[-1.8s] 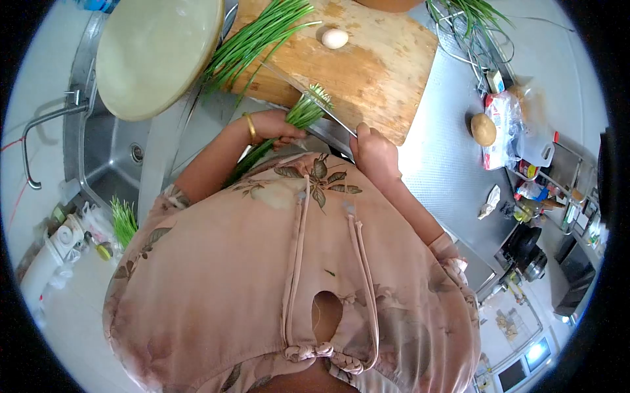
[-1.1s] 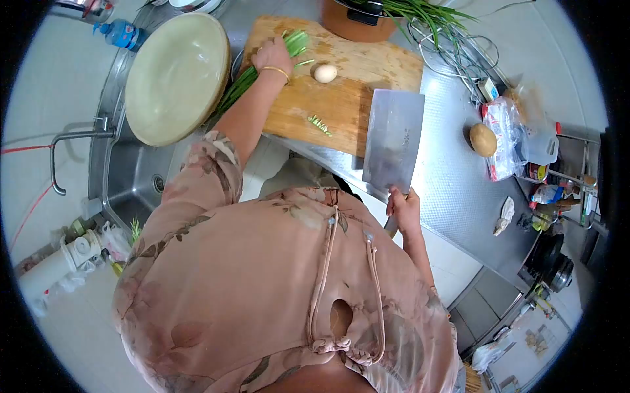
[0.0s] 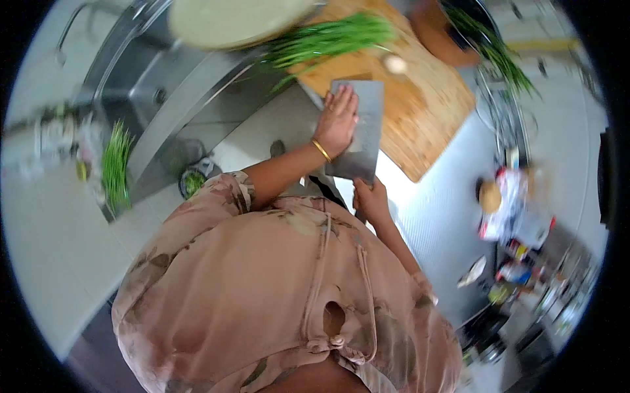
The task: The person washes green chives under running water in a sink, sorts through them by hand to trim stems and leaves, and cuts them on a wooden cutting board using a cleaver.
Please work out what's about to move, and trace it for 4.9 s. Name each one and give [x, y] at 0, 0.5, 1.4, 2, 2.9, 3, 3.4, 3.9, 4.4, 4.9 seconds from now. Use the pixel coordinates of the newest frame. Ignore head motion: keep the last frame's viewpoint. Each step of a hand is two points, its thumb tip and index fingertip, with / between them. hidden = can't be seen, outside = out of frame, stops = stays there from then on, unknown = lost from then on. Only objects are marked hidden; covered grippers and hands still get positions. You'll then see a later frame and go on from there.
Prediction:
steel cleaver: [362, 133] [168, 189] [285, 146] [403, 113] hidden hidden hidden hidden hidden hidden
loose bunch of green chives: [116, 165] [116, 165] [116, 165] [118, 162] [135, 157] [133, 153] [86, 124] [72, 87] [77, 99] [77, 94]
left hand: [356, 118]/[354, 95] [150, 196]/[143, 189] [135, 216]/[135, 221] [97, 168]/[95, 167] [110, 152]/[109, 146] [102, 151]/[108, 149] [53, 141]/[57, 129] [34, 104]/[37, 96] [35, 116]/[39, 106] [40, 107]/[43, 101]
right hand: [356, 179]/[356, 184] [193, 210]/[200, 207] [360, 206]/[375, 200] [371, 121]/[391, 121] [107, 161]/[109, 155] [107, 157]/[110, 150] [61, 150]/[55, 126] [26, 101]/[29, 98] [29, 103]/[33, 101] [32, 104]/[36, 102]

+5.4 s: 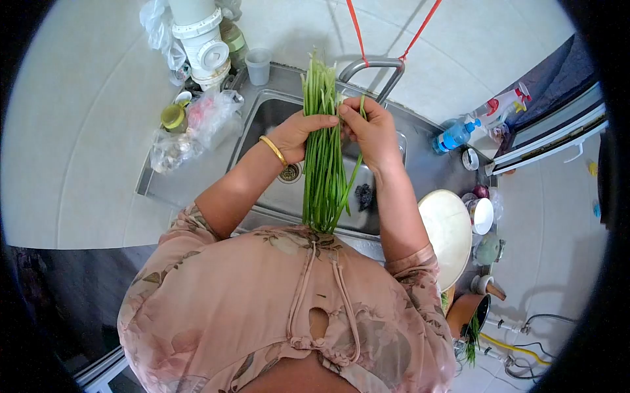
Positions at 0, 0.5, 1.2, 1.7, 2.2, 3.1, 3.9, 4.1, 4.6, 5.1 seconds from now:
sorted bunch of green chives: hidden hidden [362, 147] [362, 140] [358, 139] [358, 140] [371, 143] [380, 140] [360, 138] [350, 146]
left hand: [335, 118]/[343, 116] [340, 124]/[344, 116] [340, 127]/[344, 114] [340, 121]/[341, 108] [336, 118]/[338, 111] [341, 119]/[339, 107] [336, 111]/[336, 111] [333, 108]/[333, 109] [339, 120]/[336, 108] [342, 123]/[330, 103]
right hand: [342, 106]/[342, 109] [346, 110]/[347, 117] [350, 106]/[348, 110] [355, 102]/[355, 109] [355, 100]/[353, 102] [358, 104]/[351, 106] [383, 96]/[376, 103] [389, 96]/[381, 103] [370, 95]/[366, 99] [333, 112]/[338, 115]

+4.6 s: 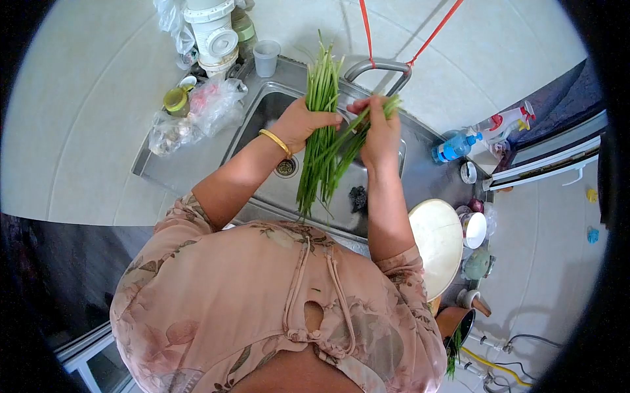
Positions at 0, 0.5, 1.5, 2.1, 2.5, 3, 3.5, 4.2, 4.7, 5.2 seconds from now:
sorted bunch of green chives: [359, 138] [349, 144] [355, 144] [357, 139] [360, 137] [358, 135] [355, 129] [355, 138] [352, 136] [352, 133]
left hand: [339, 117]/[338, 106] [342, 121]/[333, 100] [337, 121]/[335, 100] [343, 127]/[345, 109] [345, 129]/[345, 105] [340, 120]/[343, 112] [341, 115]/[342, 112] [337, 113]/[343, 111] [339, 114]/[346, 106] [334, 112]/[340, 110]
right hand: [373, 95]/[369, 99] [335, 109]/[339, 112] [337, 109]/[339, 105] [354, 96]/[355, 99] [356, 96]/[358, 99] [368, 89]/[363, 93] [374, 86]/[368, 88] [354, 94]/[351, 97] [354, 96]/[354, 98] [361, 94]/[357, 95]

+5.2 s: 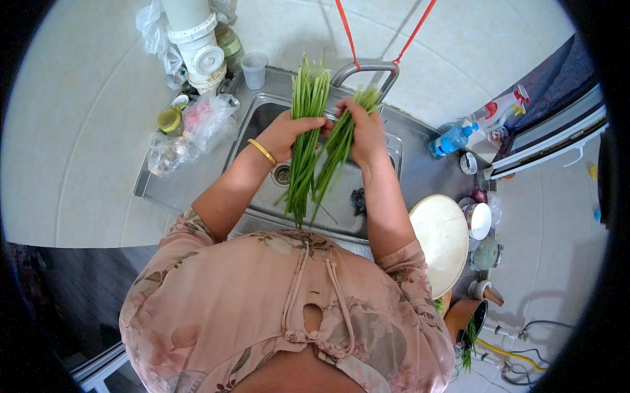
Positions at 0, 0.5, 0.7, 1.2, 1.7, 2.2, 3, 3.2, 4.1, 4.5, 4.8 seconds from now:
left hand: [321, 121]/[327, 118] [328, 131]/[331, 130] [324, 124]/[330, 122] [325, 127]/[331, 120] [323, 126]/[332, 119] [327, 129]/[331, 128] [326, 124]/[331, 121] [326, 123]/[328, 122] [322, 119]/[327, 123] [318, 117]/[328, 117] [321, 118]/[328, 115]
right hand: [347, 100]/[343, 101] [343, 95]/[343, 102] [341, 98]/[341, 108] [331, 110]/[330, 110] [334, 109]/[332, 110] [346, 101]/[343, 103] [354, 97]/[348, 100] [349, 100]/[345, 105] [342, 103]/[340, 100] stops

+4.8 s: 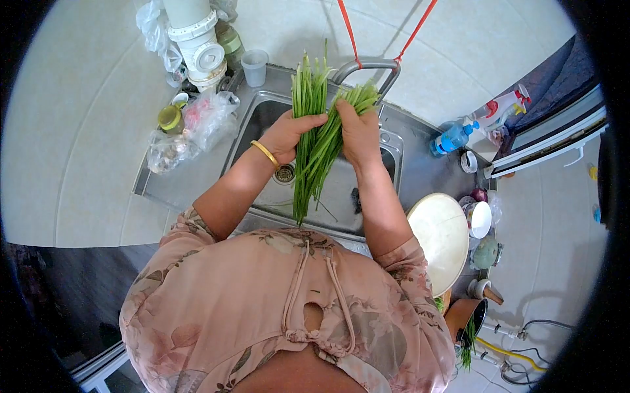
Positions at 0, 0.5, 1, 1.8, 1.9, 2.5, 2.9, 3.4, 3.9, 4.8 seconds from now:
loose bunch of green chives: [307, 132] [294, 134] [178, 178] [196, 176] stops
sorted bunch of green chives: [332, 138] [334, 131] [354, 161] [287, 177] [283, 185] [275, 188] [255, 182] [231, 173] [233, 178] [398, 295]
left hand: [322, 115]/[329, 113] [309, 111]/[316, 119] [202, 173]/[197, 162] [295, 167]/[308, 166] [295, 177]/[306, 178] [290, 180]/[302, 181] [272, 171]/[274, 174] [241, 166]/[239, 169] [246, 166]/[247, 170] [402, 308]/[408, 299]
right hand: [341, 100]/[338, 98] [346, 98]/[336, 100] [382, 125]/[376, 128] [296, 148]/[295, 147] [293, 156]/[296, 154] [319, 136]/[302, 139] [313, 145]/[298, 148] [283, 201]/[284, 201] [282, 199]/[285, 197] [396, 313]/[423, 305]

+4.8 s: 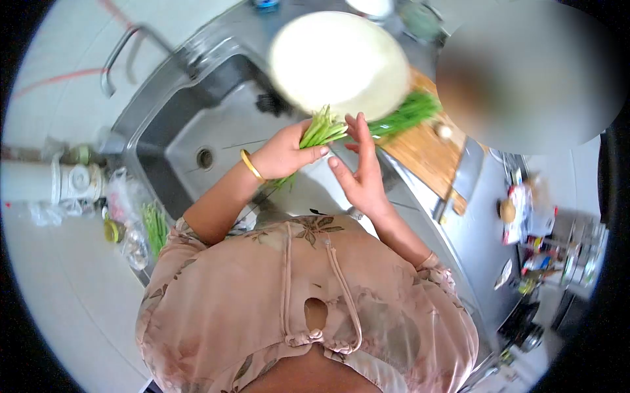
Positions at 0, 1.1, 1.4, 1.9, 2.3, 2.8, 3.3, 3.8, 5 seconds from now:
steel cleaver: [466, 174] [466, 174] [458, 185] [449, 186] [450, 183] [448, 173] [449, 176] [447, 180] [439, 198]
sorted bunch of green chives: [307, 144] [414, 160] [413, 160] [412, 155] [411, 151] [411, 151] [409, 145] [409, 143] [401, 134]
left hand: [328, 151]/[331, 134] [446, 173]/[446, 164] [448, 181]/[448, 167] [447, 178]/[447, 168] [445, 174]/[447, 167] [444, 173]/[446, 168] [441, 171]/[444, 168] [444, 172]/[445, 168] [459, 182]/[459, 163]
right hand: [330, 162]/[353, 121] [479, 209]/[483, 204] [479, 220]/[476, 217] [471, 219]/[468, 221] [475, 212]/[474, 215] [471, 208]/[471, 212] [474, 214]/[473, 216] [477, 213]/[478, 215] [456, 223]/[451, 227]

